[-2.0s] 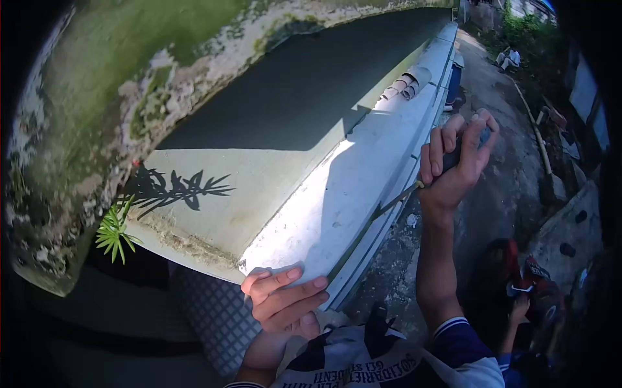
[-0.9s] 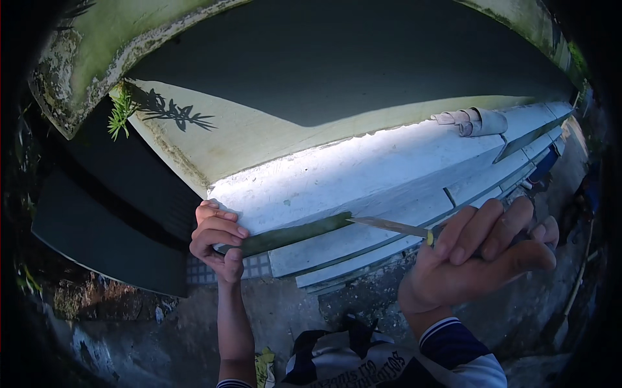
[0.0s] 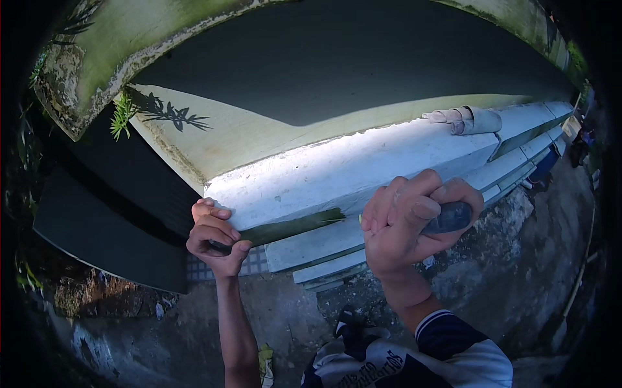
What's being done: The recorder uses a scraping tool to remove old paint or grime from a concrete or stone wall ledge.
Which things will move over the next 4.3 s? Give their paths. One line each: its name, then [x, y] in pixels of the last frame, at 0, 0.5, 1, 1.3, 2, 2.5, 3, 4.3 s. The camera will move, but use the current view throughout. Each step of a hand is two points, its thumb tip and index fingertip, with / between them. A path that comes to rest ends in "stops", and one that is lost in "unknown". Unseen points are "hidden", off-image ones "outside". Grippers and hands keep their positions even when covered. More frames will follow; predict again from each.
scraper knife with blue and yellow handle: [363, 219] [356, 218] [359, 221] [379, 232] [392, 223] [388, 219] [363, 221] [382, 220]
left hand: [253, 240]/[228, 240] [247, 244]/[226, 247] [246, 238]/[229, 242] [238, 246]/[224, 248] [220, 248]/[228, 244] [219, 247]/[228, 242] stops
right hand: [426, 204]/[448, 201] [408, 189]/[425, 187] [412, 201]/[430, 193] [447, 233]/[471, 215] [494, 201]/[488, 211] [477, 178]/[472, 189] [400, 176]/[421, 185] [444, 182]/[449, 198]

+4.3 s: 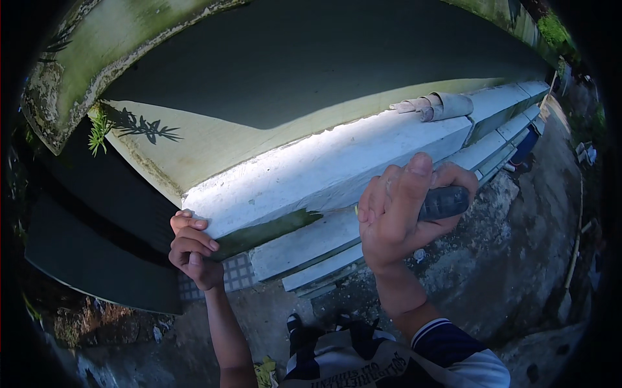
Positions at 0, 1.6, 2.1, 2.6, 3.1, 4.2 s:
scraper knife with blue and yellow handle: [358, 209] [430, 275] [394, 233] [390, 216] stops
left hand: [198, 255]/[204, 254] [194, 229]/[211, 233] [192, 218]/[188, 210] [193, 222]/[191, 216] stops
right hand: [417, 161]/[426, 178] [416, 274]/[413, 281] [456, 237]/[436, 250] [453, 214]/[435, 229] [449, 218]/[428, 230] [449, 231]/[425, 237]

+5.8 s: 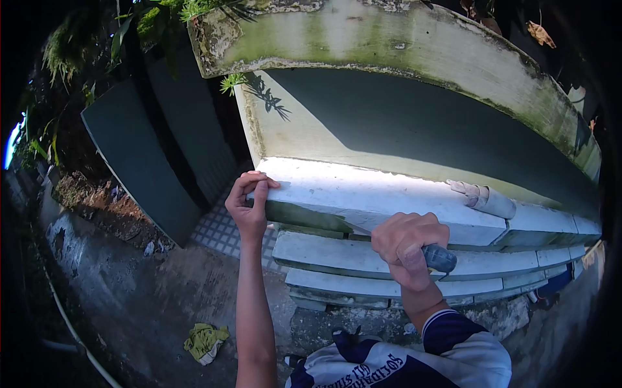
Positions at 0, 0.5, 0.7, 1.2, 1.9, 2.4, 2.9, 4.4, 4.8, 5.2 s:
scraper knife with blue and yellow handle: [379, 238] [367, 231] [360, 227] [365, 230] [399, 259] [390, 246] [372, 241] [364, 267] [374, 290] [399, 258]
right hand: [410, 249]/[403, 265] [393, 253]/[395, 268] [386, 242]/[392, 260] [376, 246]/[387, 261] [424, 280]/[414, 286] [422, 276]/[420, 281] [412, 264]/[404, 272] [391, 276]/[388, 283] [385, 293]/[385, 303] [437, 289]/[422, 293]

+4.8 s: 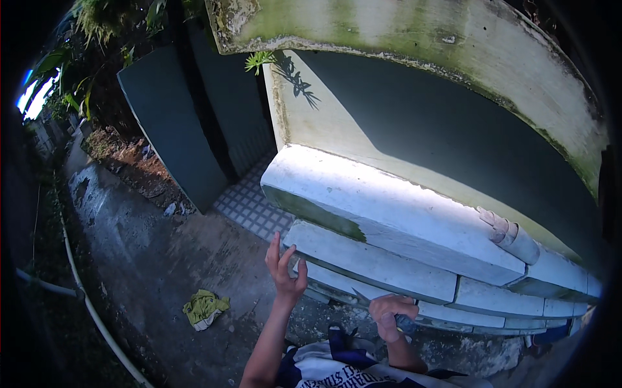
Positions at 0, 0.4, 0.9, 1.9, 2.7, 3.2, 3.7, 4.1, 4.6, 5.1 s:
scraper knife with blue and yellow handle: [372, 304] [404, 281] [383, 283] [376, 265] [394, 289] [385, 274] [404, 284] [396, 282] stops
left hand: [299, 259]/[292, 246] [304, 285]/[307, 273] [271, 235]/[264, 215] [283, 172]/[300, 165] [278, 174]/[294, 168] [278, 174]/[295, 167] [278, 175]/[296, 167] [276, 175]/[293, 167] [279, 175]/[296, 167] [260, 181]/[286, 172]
right hand: [382, 311]/[380, 320] [433, 326]/[418, 323] [416, 323]/[402, 319] [406, 294]/[399, 302] [424, 319]/[411, 319] [421, 311]/[410, 311] [427, 327]/[416, 326] [425, 330]/[413, 323] [416, 334]/[406, 325] [415, 330]/[409, 319]

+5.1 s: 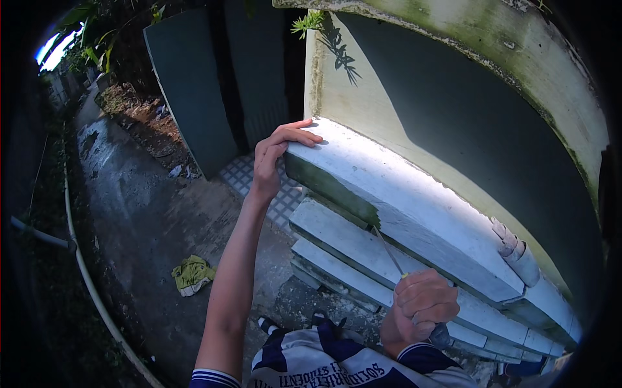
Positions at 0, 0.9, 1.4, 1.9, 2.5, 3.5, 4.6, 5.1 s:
scraper knife with blue and yellow handle: [404, 276] [356, 210] [389, 258] [384, 289] [395, 284] [405, 279] [403, 272] [408, 275]
left hand: [284, 149]/[312, 145] [293, 150]/[316, 151] [293, 152]/[317, 152] [289, 153]/[312, 151] [284, 152]/[304, 149] [282, 152]/[299, 150] [285, 153]/[304, 152] [284, 152]/[305, 151]
right hand: [422, 329]/[413, 317] [361, 227]/[372, 252] [386, 315]/[385, 296] [385, 312]/[390, 299] [384, 316]/[399, 298] [432, 317]/[421, 307] [428, 326]/[415, 310] [425, 330]/[417, 312]

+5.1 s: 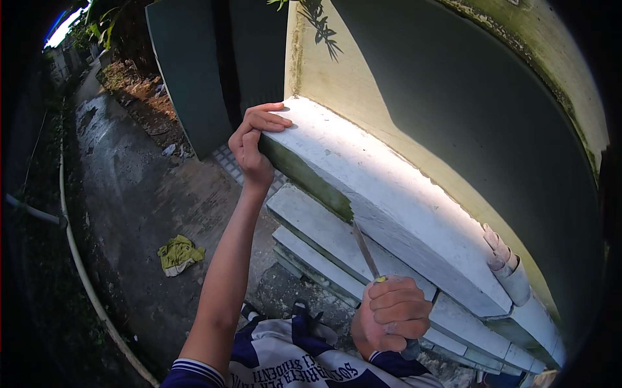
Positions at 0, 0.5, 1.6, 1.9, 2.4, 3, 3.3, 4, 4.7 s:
scraper knife with blue and yellow handle: [380, 279] [384, 278] [383, 273] [384, 288] [366, 260] [383, 273] [375, 266] [383, 271] [385, 269]
right hand: [391, 346]/[387, 323] [403, 344]/[394, 324] [403, 334]/[396, 319] [404, 345]/[393, 323] [390, 312]/[381, 302] [392, 342]/[385, 315] [397, 335]/[385, 312] [401, 338]/[393, 322] [405, 340]/[399, 320]

